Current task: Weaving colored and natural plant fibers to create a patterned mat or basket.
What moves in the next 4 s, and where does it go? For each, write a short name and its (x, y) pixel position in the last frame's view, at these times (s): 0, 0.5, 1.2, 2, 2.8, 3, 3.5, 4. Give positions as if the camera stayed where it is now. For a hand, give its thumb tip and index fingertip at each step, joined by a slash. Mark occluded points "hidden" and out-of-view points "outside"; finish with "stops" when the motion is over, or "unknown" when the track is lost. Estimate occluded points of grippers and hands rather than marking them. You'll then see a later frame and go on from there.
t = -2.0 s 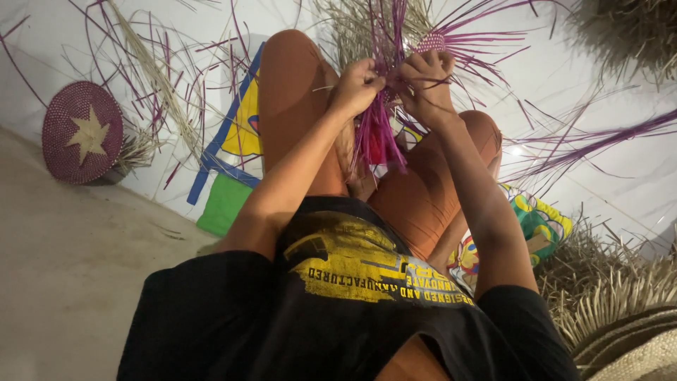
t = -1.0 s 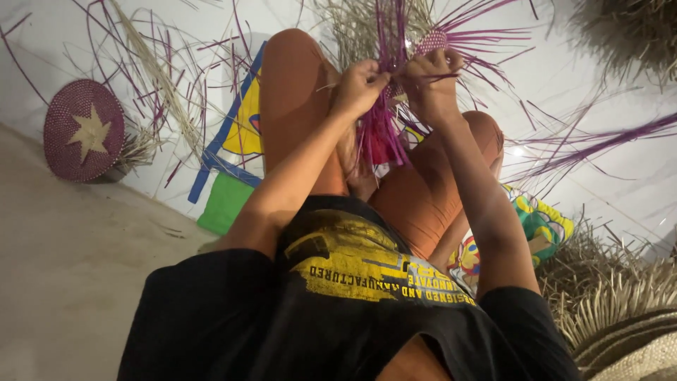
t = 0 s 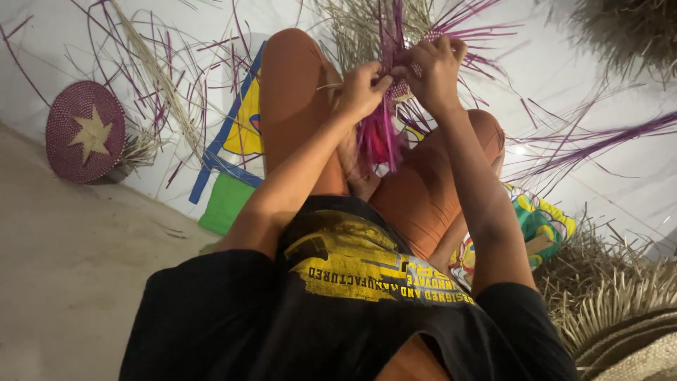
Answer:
unfinished purple and natural woven piece with loose strands: (407, 64) (408, 65) (406, 65) (411, 62) (418, 60) (423, 63) (418, 64) (414, 65)
left hand: (391, 81)/(387, 80) (388, 83)/(385, 81) (389, 83)/(385, 82) (397, 82)/(390, 84) (410, 74)/(394, 81) (394, 80)/(398, 79) (376, 34)/(381, 30) (369, 40)/(367, 38)
right hand: (395, 66)/(399, 63) (401, 72)/(402, 70) (398, 72)/(400, 69) (409, 85)/(405, 84) (414, 69)/(416, 66) (373, 94)/(370, 85) (403, 77)/(400, 95) (400, 81)/(398, 97)

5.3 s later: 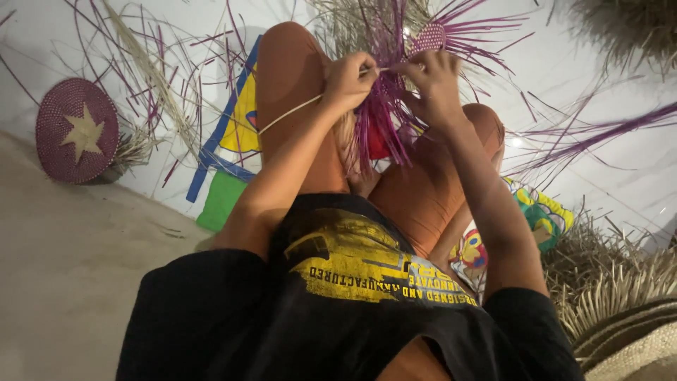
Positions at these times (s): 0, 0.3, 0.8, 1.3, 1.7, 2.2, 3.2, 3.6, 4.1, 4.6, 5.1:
unfinished purple and natural woven piece with loose strands: (409, 59) (410, 66) (477, 67) (469, 57) (463, 52) (456, 53) (453, 59) (452, 61) (454, 57) stops
left hand: (374, 70)/(373, 72) (383, 73)/(381, 70) (480, 28)/(478, 30) (431, 58)/(429, 56) (422, 65)/(420, 62) (422, 67)/(425, 65) (424, 75)/(422, 67) (421, 80)/(421, 81) (424, 79)/(427, 74) (423, 80)/(427, 78) (423, 75)/(425, 72)
right hand: (396, 84)/(394, 67) (409, 37)/(410, 33) (458, 79)/(514, 41) (411, 129)/(430, 98) (466, 85)/(473, 65) (432, 69)/(441, 60) (430, 72)/(432, 71) (428, 81)/(433, 65) (427, 76)/(427, 80) (430, 78)/(428, 77) (435, 71)/(434, 75)

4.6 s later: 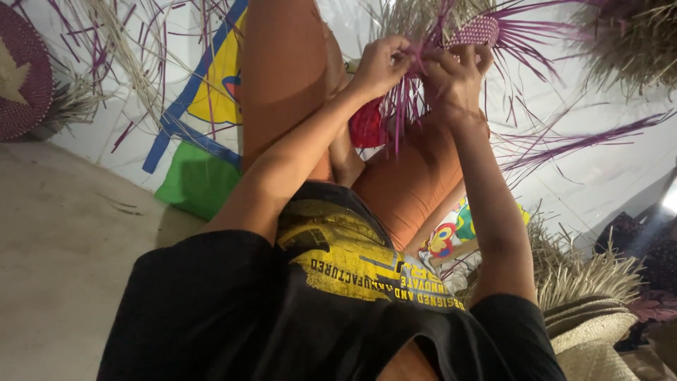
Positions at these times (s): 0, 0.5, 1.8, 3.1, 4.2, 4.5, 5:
left hand: (408, 62)/(412, 61) (409, 56)/(412, 53) (415, 62)/(413, 64) (427, 56)/(419, 56) (419, 58)/(414, 52) (419, 58)/(413, 52) (417, 54)/(402, 52)
right hand: (417, 62)/(416, 60) (424, 55)/(422, 59) (429, 44)/(430, 44) (424, 51)/(437, 51) (429, 50)/(425, 42) (425, 57)/(424, 50) (431, 55)/(425, 44)

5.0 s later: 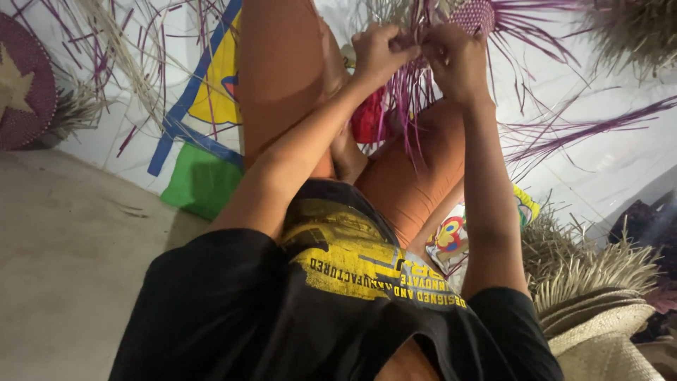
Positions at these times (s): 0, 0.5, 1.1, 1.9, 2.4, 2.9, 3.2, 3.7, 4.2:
left hand: (419, 48)/(403, 47) (419, 55)/(406, 52) (402, 55)/(400, 47) (397, 47)/(397, 46) (401, 44)/(404, 42) (402, 41)/(402, 32) (406, 51)/(411, 48) (407, 51)/(408, 53) (411, 49)/(410, 49)
right hand: (432, 50)/(426, 38) (406, 67)/(399, 63) (427, 58)/(422, 65) (411, 46)/(413, 41) (404, 54)/(407, 50) (414, 33)/(417, 36) (418, 39)/(421, 34) (420, 35)/(421, 37) (417, 36)/(418, 43)

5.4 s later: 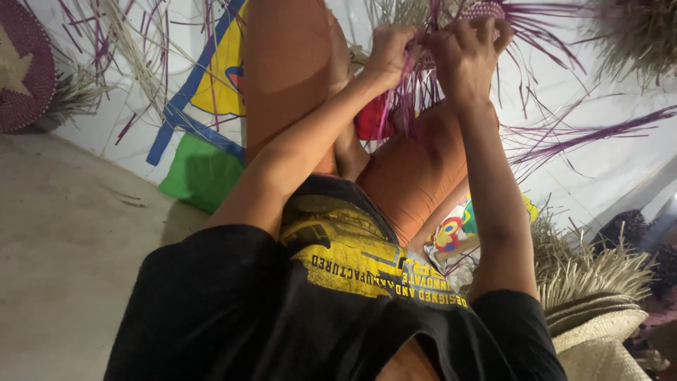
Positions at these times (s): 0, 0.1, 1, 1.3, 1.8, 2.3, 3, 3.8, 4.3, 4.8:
left hand: (422, 45)/(420, 50) (423, 47)/(418, 47) (421, 47)/(414, 49) (420, 45)/(422, 42) (431, 38)/(416, 44) (438, 12)/(407, 3) (432, 45)/(419, 46) (432, 37)/(412, 47) (408, 51)/(409, 42) (412, 46)/(407, 36)
right hand: (432, 29)/(429, 37) (429, 35)/(435, 34) (434, 41)/(432, 48) (432, 41)/(437, 37) (433, 69)/(428, 54) (400, 71)/(409, 67) (402, 102)/(399, 93) (434, 52)/(431, 40) (440, 49)/(439, 69) (429, 57)/(424, 67)

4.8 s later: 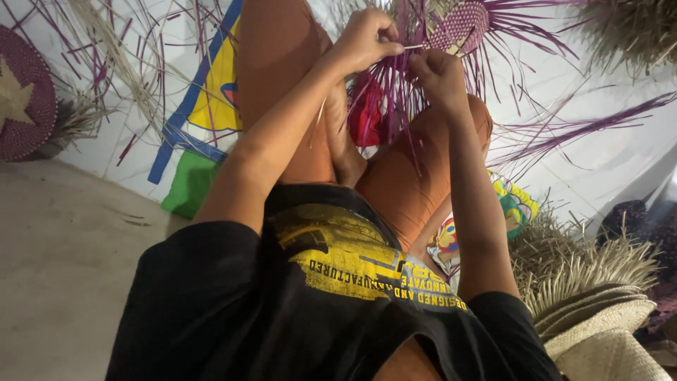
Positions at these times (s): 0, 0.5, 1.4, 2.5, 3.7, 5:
right hand: (414, 62)/(410, 71) (415, 64)/(414, 71) (402, 49)/(403, 54) (406, 33)/(409, 36) (404, 45)/(406, 51) (414, 36)/(412, 43)

